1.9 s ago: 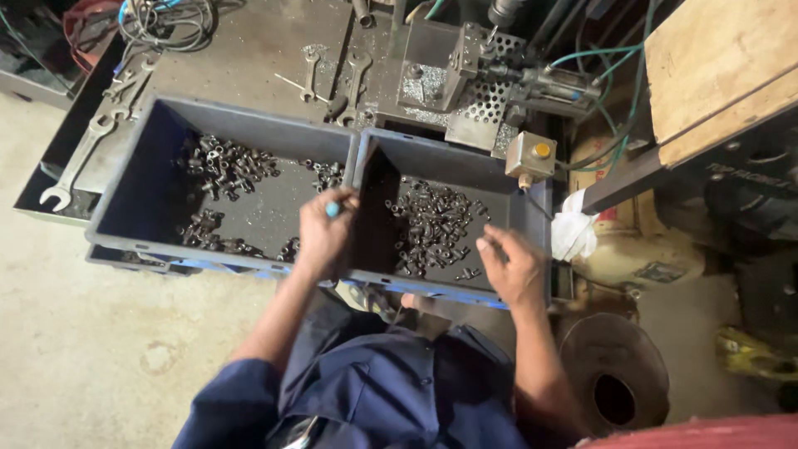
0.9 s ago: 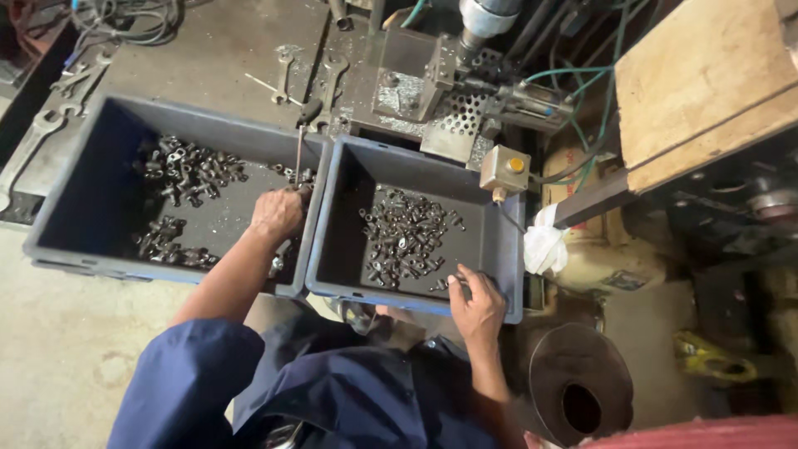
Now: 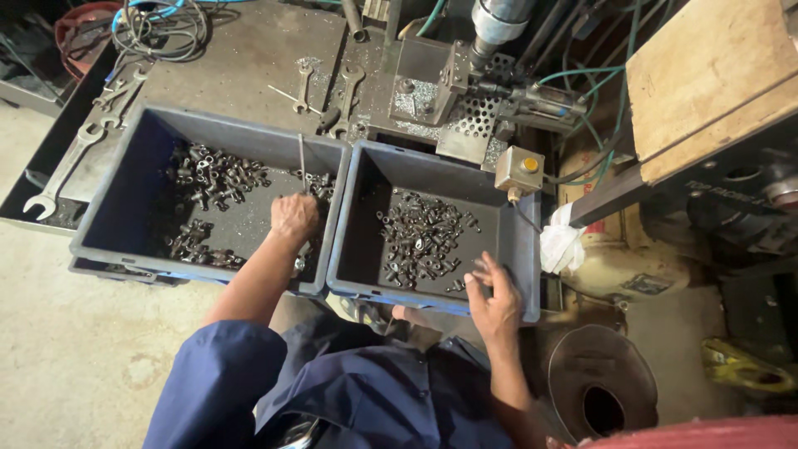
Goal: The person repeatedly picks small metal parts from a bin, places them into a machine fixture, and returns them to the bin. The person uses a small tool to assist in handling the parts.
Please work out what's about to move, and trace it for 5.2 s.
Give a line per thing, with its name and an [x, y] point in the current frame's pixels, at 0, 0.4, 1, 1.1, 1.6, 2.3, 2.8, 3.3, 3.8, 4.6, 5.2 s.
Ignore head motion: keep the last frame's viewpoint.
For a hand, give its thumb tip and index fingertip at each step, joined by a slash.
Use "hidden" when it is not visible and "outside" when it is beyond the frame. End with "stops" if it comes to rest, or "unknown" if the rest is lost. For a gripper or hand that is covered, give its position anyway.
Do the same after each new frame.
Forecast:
thin metal file with blue handle: [304, 182] [299, 183] [293, 195] [290, 195] [274, 189] [440, 216] [439, 109] [420, 116] [386, 270] [390, 265] [392, 261]
small metal rocker part: hidden hidden hidden hidden hidden [442, 270] [491, 264] [463, 270] [470, 161] [477, 99] [481, 87]
left hand: [310, 208]/[308, 214] [305, 214]/[302, 215] [297, 226]/[295, 223] [296, 228]/[293, 223] [293, 225]/[290, 214] [423, 266]/[440, 225] [431, 106]/[434, 107] [423, 131]/[424, 127] [377, 292]/[390, 263] [384, 297]/[392, 257] [384, 292]/[394, 255]
right hand: [469, 276]/[486, 252] [461, 279]/[471, 261] [516, 270]/[492, 254] [487, 280]/[469, 258] [446, 282]/[445, 261] [453, 271]/[444, 258] [482, 272]/[489, 258] [454, 277]/[458, 260] [484, 161]/[484, 158] [488, 96]/[493, 91] [491, 125]/[497, 111]

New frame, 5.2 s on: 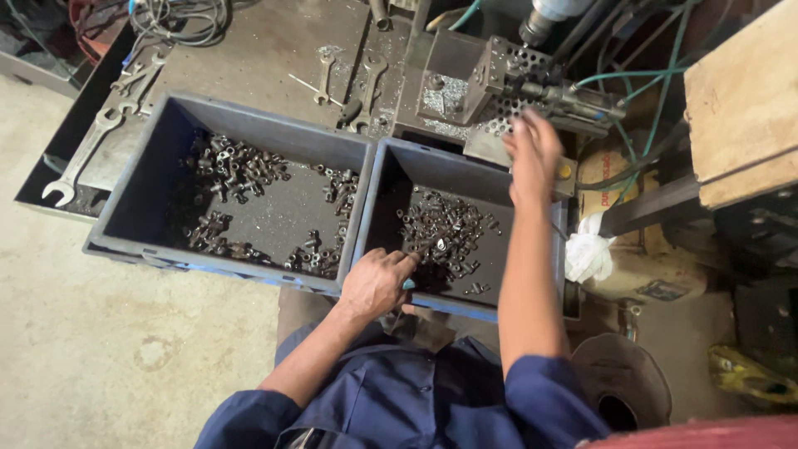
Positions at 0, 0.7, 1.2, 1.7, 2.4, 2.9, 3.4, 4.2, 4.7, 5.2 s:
thin metal file with blue handle: [413, 261] [329, 193] [318, 216] [310, 208] [307, 205] [367, 235] [432, 244] [479, 93] [481, 78] [411, 266]
small metal rocker part: hidden hidden hidden hidden hidden [390, 245] [454, 276] [550, 264] [547, 264] [523, 173]
left hand: [403, 292]/[415, 255] [324, 213]/[327, 205] [313, 238]/[307, 236] [305, 224]/[302, 227] [302, 219]/[300, 223] [381, 246]/[379, 228] [432, 284]/[429, 268] [472, 99]/[471, 91] [475, 93]/[474, 87] [401, 289]/[410, 268]
right hand: [521, 125]/[528, 111] [528, 224]/[560, 198] [496, 280]/[509, 264] [493, 281]/[506, 265] [493, 280]/[505, 264] [449, 275]/[450, 247] [460, 282]/[457, 264] [543, 274]/[551, 267] [542, 275]/[549, 268] [531, 182]/[534, 174]

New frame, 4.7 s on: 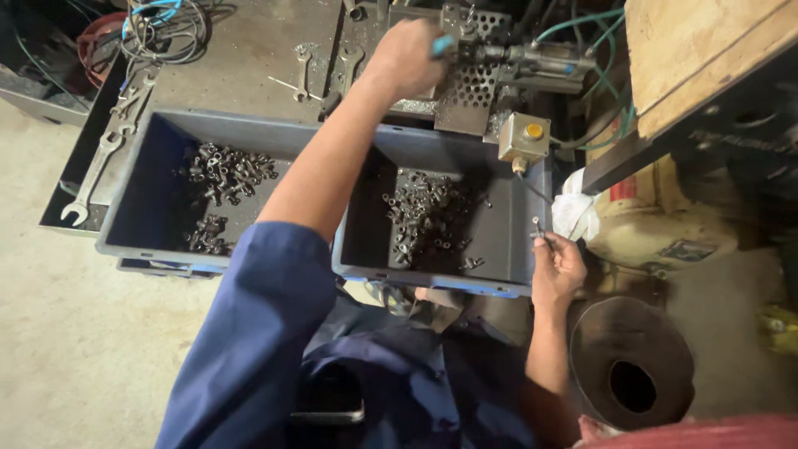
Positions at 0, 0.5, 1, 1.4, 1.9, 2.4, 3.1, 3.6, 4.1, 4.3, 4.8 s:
thin metal file with blue handle: [443, 46] [400, 246] [405, 243] [405, 238] [323, 187] [303, 217] [284, 210] [339, 228] [377, 209] [382, 207] [380, 213]
small metal rocker part: [539, 229] [496, 137] [479, 59] [479, 52] stops
small metal rocker part: hidden hidden hidden hidden hidden hidden hidden [380, 227] [457, 236] [527, 231] [549, 236]
left hand: [438, 62]/[437, 57] [393, 269]/[399, 248] [398, 270]/[403, 237] [398, 271]/[404, 233] [327, 202]/[331, 187] [298, 243]/[297, 236] [299, 236]/[288, 231] [368, 231]/[369, 237] [404, 245]/[397, 247] [402, 248]/[393, 244] [390, 249]/[391, 233]
right hand: [539, 242]/[547, 235] [511, 147]/[514, 138] [493, 47]/[498, 48] [483, 90]/[493, 71] [521, 147]/[538, 121] [537, 246]/[549, 230] [541, 247]/[547, 232] [399, 256]/[404, 224] [454, 243]/[456, 226] [525, 236]/[527, 226] [539, 241]/[550, 228]

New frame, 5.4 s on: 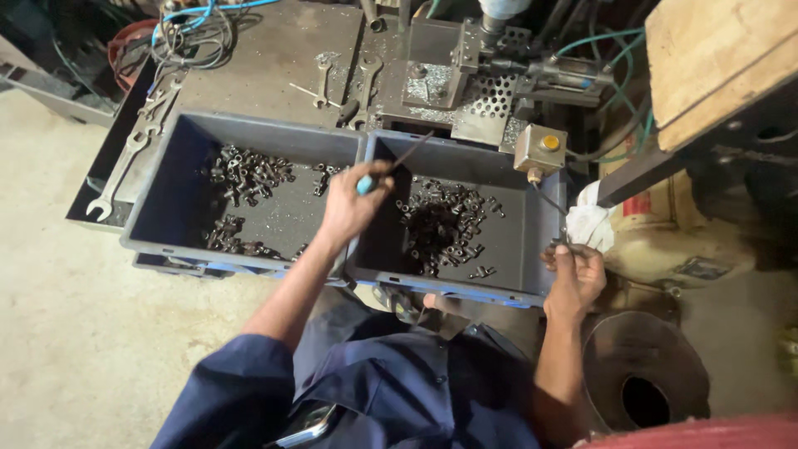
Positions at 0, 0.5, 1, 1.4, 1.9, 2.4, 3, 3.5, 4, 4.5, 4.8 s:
thin metal file with blue handle: [393, 165] [465, 69] [467, 69] [462, 62] [495, 62] [419, 128] [421, 248] [419, 248] [419, 247] [385, 203] [316, 139]
small metal rocker part: [560, 242] [549, 240] [545, 240] [546, 236] [543, 237] [547, 231] [493, 88] [494, 69] [500, 63] stops
left hand: [391, 182]/[388, 166] [448, 68]/[446, 68] [451, 82]/[454, 70] [453, 74]/[447, 70] [473, 63]/[474, 60] [431, 140]/[430, 129] [411, 281]/[418, 244] [414, 280]/[419, 243] [411, 280]/[418, 241] [387, 223]/[390, 208] [319, 167]/[321, 148]
right hand: [561, 249]/[571, 247] [552, 251]/[557, 248] [551, 251]/[555, 246] [551, 247]/[555, 242] [549, 248]/[554, 243] [552, 239]/[555, 235] [507, 80]/[509, 79] [497, 69]/[503, 60] [492, 97]/[503, 74] [534, 158]/[554, 130] [534, 230]/[577, 204]

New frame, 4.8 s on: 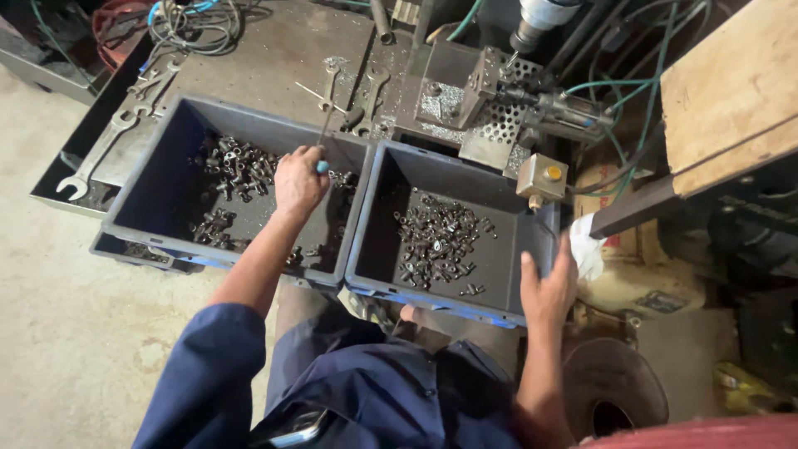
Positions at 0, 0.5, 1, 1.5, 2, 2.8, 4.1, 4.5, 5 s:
thin metal file with blue handle: [320, 142] [317, 163] [305, 166] [382, 214] [434, 238] [399, 239] [422, 170] [403, 274] [408, 273]
small metal rocker part: hidden hidden hidden [401, 208] [457, 252] [559, 273] [532, 263] [504, 160] [506, 103]
left hand: [320, 171]/[324, 152] [321, 189]/[316, 195] [312, 194]/[309, 197] [391, 226]/[390, 206] [432, 286]/[454, 243] [385, 274]/[400, 233] [435, 177]/[427, 173] [398, 295]/[406, 272] [402, 299]/[412, 263]
right hand: [526, 254]/[568, 233] [517, 281]/[536, 268] [515, 280]/[531, 267] [463, 265]/[466, 244] [455, 254]/[450, 242] [542, 275]/[569, 264] [532, 271]/[535, 266] [511, 171]/[513, 163] [512, 97]/[514, 97]

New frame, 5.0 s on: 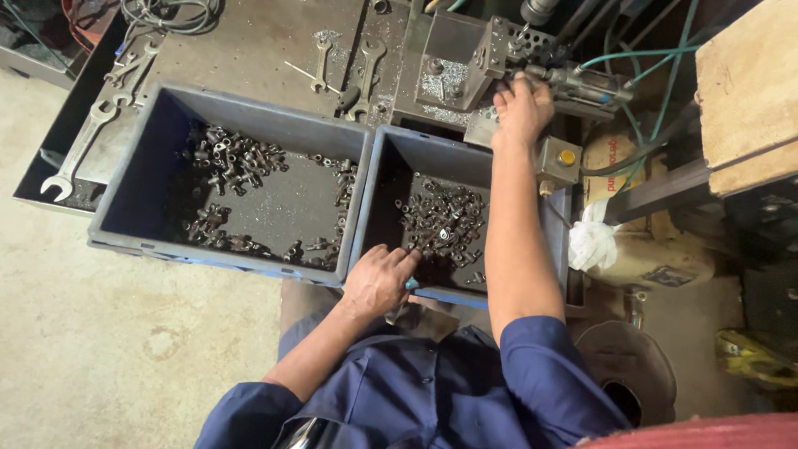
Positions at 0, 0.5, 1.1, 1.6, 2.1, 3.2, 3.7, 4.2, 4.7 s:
thin metal file with blue handle: [413, 262] [417, 256] [358, 191] [206, 129] [208, 171] [223, 169] [228, 174] [235, 147] [241, 170]
left hand: [407, 288]/[416, 251] [407, 284]/[419, 248] [361, 211]/[355, 197] [223, 158]/[220, 152] [229, 188]/[224, 188] [233, 186]/[232, 187] [242, 202]/[239, 198] [248, 182]/[244, 184] [254, 197]/[251, 196]
right hand: [520, 69]/[523, 70] [530, 129]/[543, 106] [545, 194]/[581, 171] [538, 266]/[572, 249] [534, 266]/[557, 252] [529, 262]/[548, 247] [532, 268]/[547, 250] [557, 248]/[547, 233] [503, 264]/[511, 245]

